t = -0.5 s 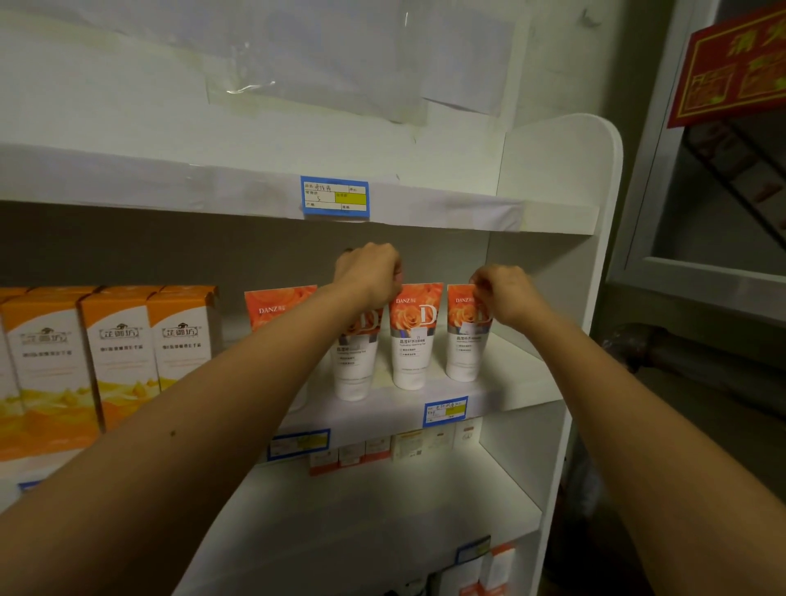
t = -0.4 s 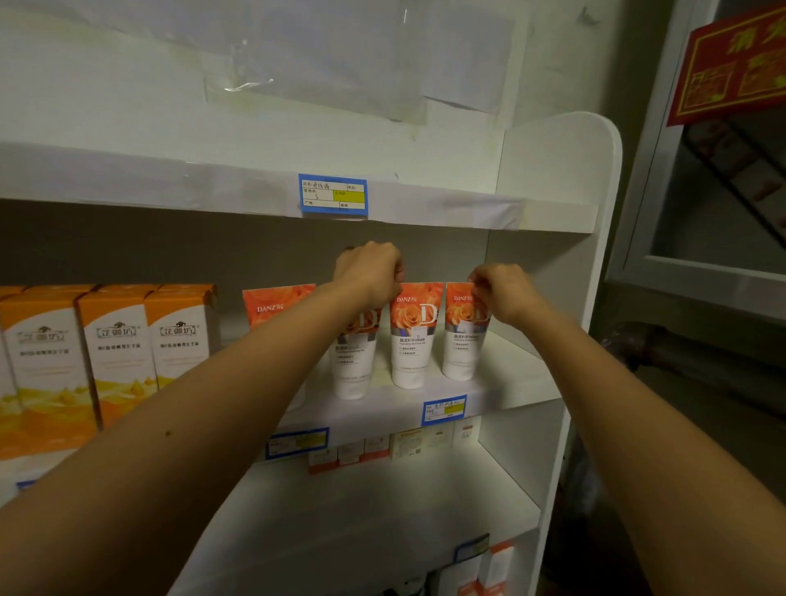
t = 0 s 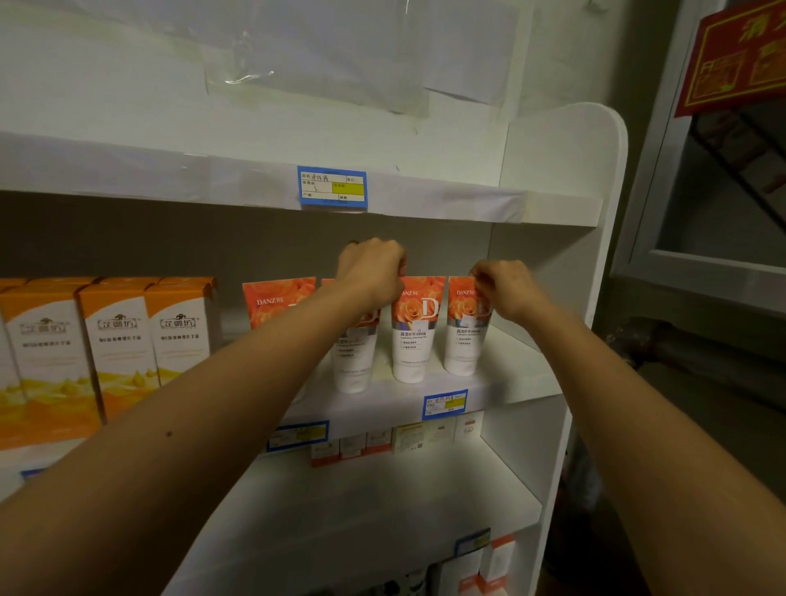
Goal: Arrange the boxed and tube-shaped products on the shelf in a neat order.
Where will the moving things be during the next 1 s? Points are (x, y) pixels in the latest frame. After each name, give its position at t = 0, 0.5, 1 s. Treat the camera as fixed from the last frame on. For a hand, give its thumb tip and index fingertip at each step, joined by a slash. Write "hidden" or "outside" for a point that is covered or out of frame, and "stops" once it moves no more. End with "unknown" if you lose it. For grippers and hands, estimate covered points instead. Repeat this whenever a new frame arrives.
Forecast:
left hand: (404, 276)/(402, 270) (381, 269)/(383, 235) (215, 324)/(217, 264)
right hand: (478, 276)/(471, 276) (471, 295)/(469, 264) (442, 302)/(443, 263)

